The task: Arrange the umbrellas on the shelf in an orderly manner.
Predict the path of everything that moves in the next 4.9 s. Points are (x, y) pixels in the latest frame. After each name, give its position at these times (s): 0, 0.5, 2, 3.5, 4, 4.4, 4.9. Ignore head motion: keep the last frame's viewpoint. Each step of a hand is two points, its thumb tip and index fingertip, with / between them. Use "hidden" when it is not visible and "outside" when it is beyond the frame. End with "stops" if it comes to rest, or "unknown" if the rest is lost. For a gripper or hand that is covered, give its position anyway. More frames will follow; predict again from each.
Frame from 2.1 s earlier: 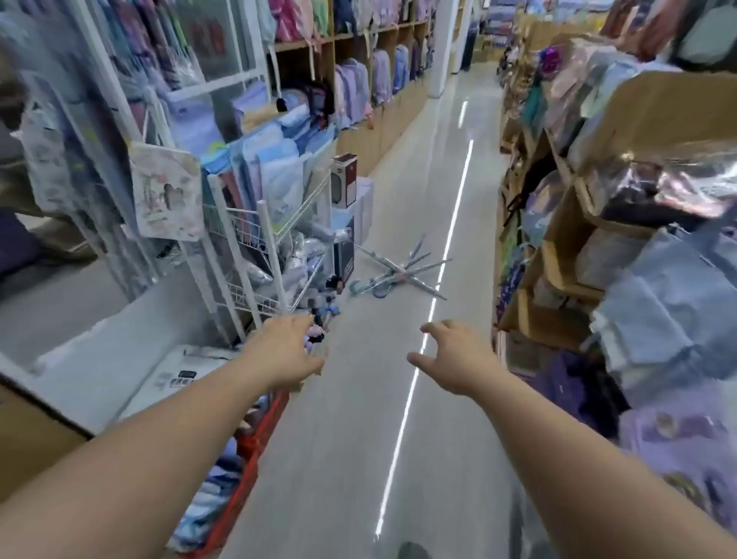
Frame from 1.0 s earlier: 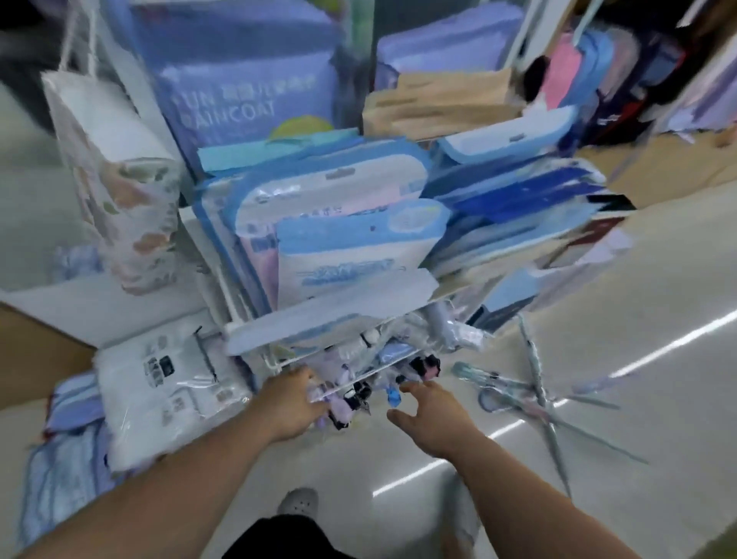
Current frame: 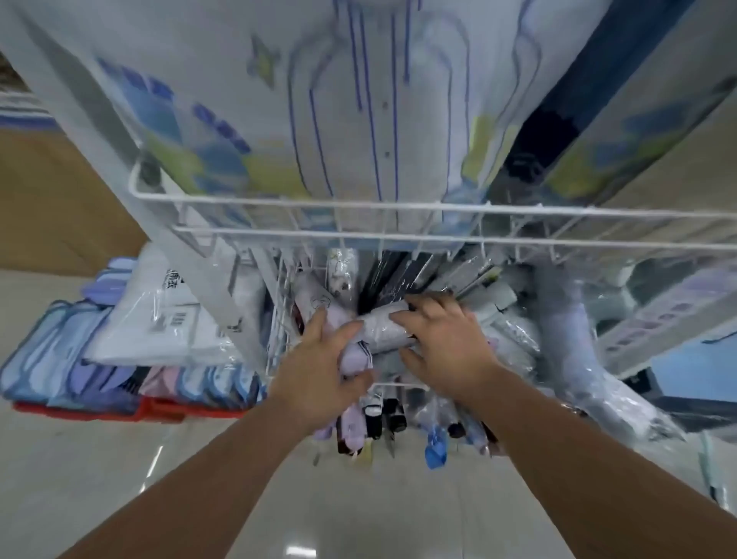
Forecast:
lavender umbrella with dog drawing: (328, 320) (329, 354) (451, 328) (471, 314) (444, 316) (316, 315) (313, 309)
silvery white wrapped umbrella: (389, 326) (378, 332) (542, 309) (578, 289) (574, 317) (555, 320) (555, 320)
left hand: (373, 369)/(360, 315) (375, 397)/(355, 336) (468, 391)/(461, 381) (482, 373)/(479, 372) (454, 368)/(456, 374) (332, 353)/(332, 356) (323, 345)/(326, 341)
right hand: (401, 349)/(391, 311) (385, 347)/(382, 312) (594, 334)/(596, 294) (603, 322)/(612, 320) (564, 339)/(576, 315) (359, 311)/(364, 296) (330, 303)/(320, 275)

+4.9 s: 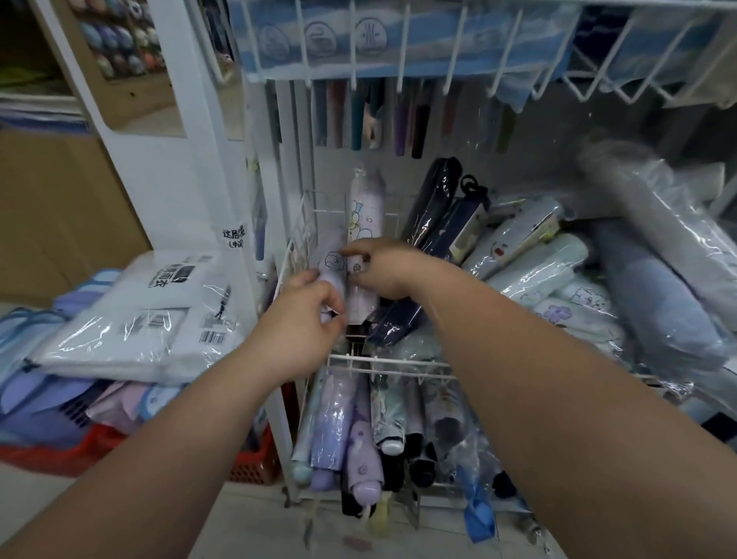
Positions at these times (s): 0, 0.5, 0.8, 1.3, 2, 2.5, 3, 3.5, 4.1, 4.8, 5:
lavender umbrella with dog drawing: (332, 271) (345, 269) (357, 269) (366, 287) (353, 293) (363, 262) stops
pale pink cartoon umbrella: (365, 242) (377, 240) (406, 242) (405, 250) (398, 251) (352, 290) (358, 286) (377, 271) stops
mint green wrapped umbrella: (518, 282) (518, 282) (518, 282) (518, 282) (518, 282) (518, 282) (518, 282) (518, 282) (485, 281) (399, 243) (369, 245)
left hand: (341, 319)/(344, 314) (339, 322)/(340, 293) (319, 307)/(343, 271) (338, 311)/(337, 285) (303, 317)/(334, 288) (279, 312)/(301, 275) (310, 308)/(299, 289) (396, 287)/(391, 248) (464, 340)/(479, 271) (382, 268)/(386, 208) (352, 273)/(354, 224)
right hand: (351, 274)/(340, 247) (361, 267)/(356, 234) (389, 260)/(387, 228) (385, 268)/(382, 236) (379, 272)/(375, 240) (335, 299)/(350, 262) (339, 325)/(350, 293) (444, 297)/(466, 262) (489, 299)/(516, 255) (394, 240)/(435, 181) (363, 247)/(416, 188)

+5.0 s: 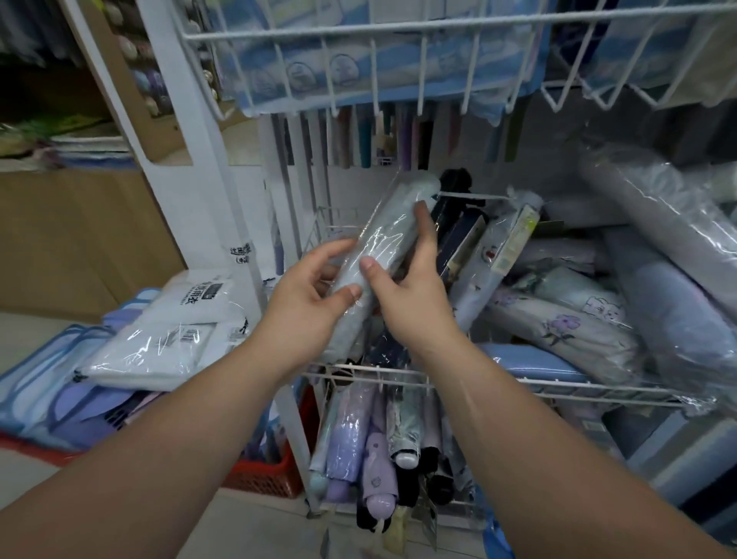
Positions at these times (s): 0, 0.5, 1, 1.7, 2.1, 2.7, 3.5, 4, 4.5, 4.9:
mint green wrapped umbrella: (378, 259) (403, 252) (431, 255) (400, 253) (459, 272) (385, 282) (337, 282) (337, 278) (339, 275) (344, 269)
navy floral umbrella with tag: (449, 259) (449, 259) (449, 259) (449, 259) (449, 259) (449, 259) (449, 259) (449, 259) (449, 259) (419, 328)
light blue cherry-print umbrella: (489, 265) (489, 265) (486, 291) (542, 302) stops
left hand: (358, 287)/(359, 240) (396, 295)/(397, 227) (427, 286)/(422, 220) (401, 274)/(388, 201) (453, 306)/(450, 234) (388, 305)/(378, 243) (349, 310)/(331, 263) (347, 344)/(335, 284) (321, 328)/(334, 282) (371, 314)/(372, 265)
right hand: (368, 262)/(418, 203) (454, 234)/(486, 200) (530, 203)/(522, 212) (510, 165)/(502, 153) (623, 184)/(613, 184) (454, 239)/(447, 226) (348, 298)/(352, 266) (363, 294)/(349, 268) (376, 286)/(360, 268) (417, 271)/(440, 258)

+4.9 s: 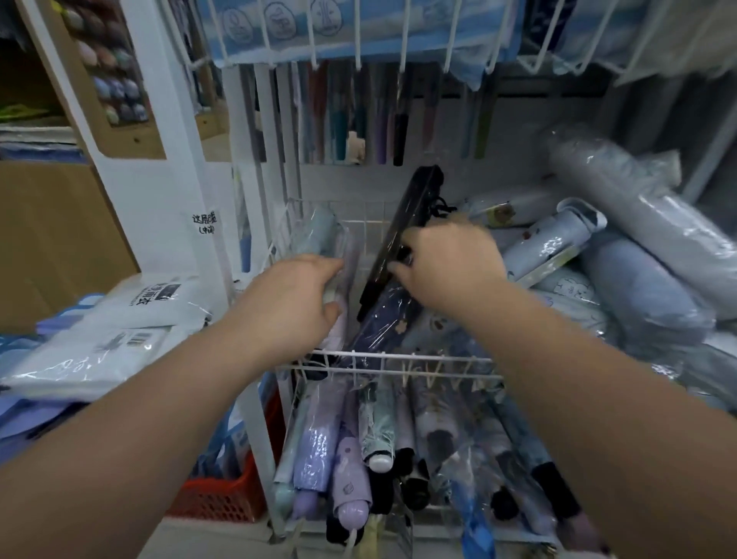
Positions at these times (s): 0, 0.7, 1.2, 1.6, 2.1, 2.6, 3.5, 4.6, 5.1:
black wrapped umbrella: (401, 236) (410, 223) (413, 201) (410, 208) (406, 217) (407, 236) (382, 265) (377, 273) (377, 281)
navy floral umbrella with tag: (391, 311) (429, 253) (427, 250) (416, 221) (429, 237) (442, 235) (439, 249) stops
left hand: (342, 299)/(343, 250) (411, 312)/(390, 269) (392, 308)/(379, 255) (395, 284)/(389, 240) (399, 277)/(411, 252) (400, 271)/(409, 217) (375, 308)/(368, 258) (369, 308)/(368, 257) (370, 307)/(366, 280)
right hand: (388, 256)/(411, 244) (437, 281)/(415, 228) (435, 279)/(425, 215) (430, 234)/(429, 201) (422, 279)/(447, 227) (422, 286)/(444, 236) stops

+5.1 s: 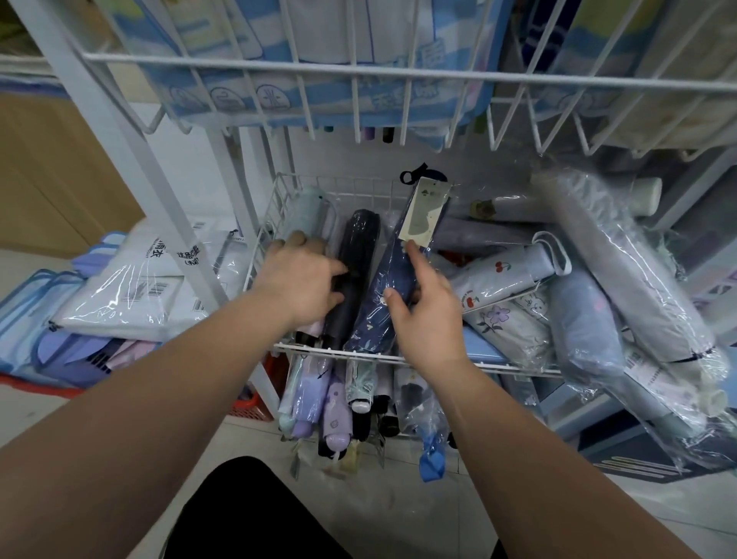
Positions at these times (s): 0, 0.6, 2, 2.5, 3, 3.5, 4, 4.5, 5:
black wrapped umbrella: (350, 277) hidden (361, 255) stops
navy floral umbrella with tag: (396, 269) (347, 253) (330, 271) (338, 258) (338, 258) (333, 266) (328, 273) (325, 272) (348, 263)
light blue cherry-print umbrella: (489, 279) (489, 279) (489, 279) (465, 277) (457, 246) (346, 253) (298, 237) (301, 239) (310, 242)
left hand: (346, 295)/(347, 265) (286, 278)/(295, 232) (329, 296)/(332, 258) (432, 309)/(452, 252) (421, 292)/(434, 238) (338, 240)/(337, 205) (308, 276)/(301, 234) (304, 280)/(307, 239) (338, 285)/(324, 240)
right hand: (390, 289)/(412, 238) (348, 262)/(359, 206) (362, 286)/(372, 256) (451, 311)/(475, 276) (447, 304)/(463, 254) (351, 252)/(360, 211) (329, 269)/(345, 250) (329, 272)/(343, 239) (387, 278)/(398, 246)

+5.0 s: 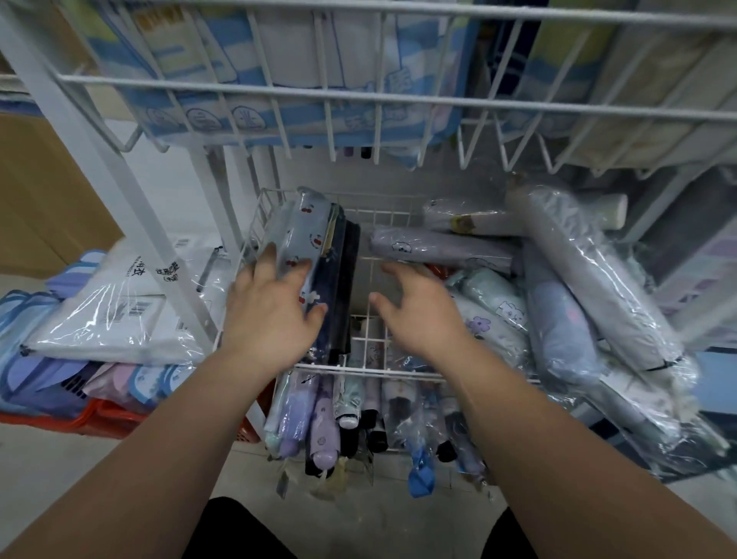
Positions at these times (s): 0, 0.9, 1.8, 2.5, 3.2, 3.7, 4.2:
silvery white wrapped umbrella: (599, 282) (590, 261) (364, 283) (367, 287) (371, 290) stops
cream umbrella with bear print: (512, 217) (512, 217) (512, 217) (512, 217) (518, 222) (515, 204) (552, 197)
left hand: (324, 302)/(308, 257) (557, 267)/(530, 200) (356, 297)/(360, 261) (360, 322)/(368, 305) (387, 305)/(380, 238) (381, 303)/(379, 236) (388, 302)/(387, 247)
right hand: (372, 293)/(383, 261) (591, 289)/(595, 227) (366, 289)/(374, 255) (360, 324)/(378, 282) (438, 251)/(432, 238) (441, 252)/(438, 232) (468, 236)/(470, 221)

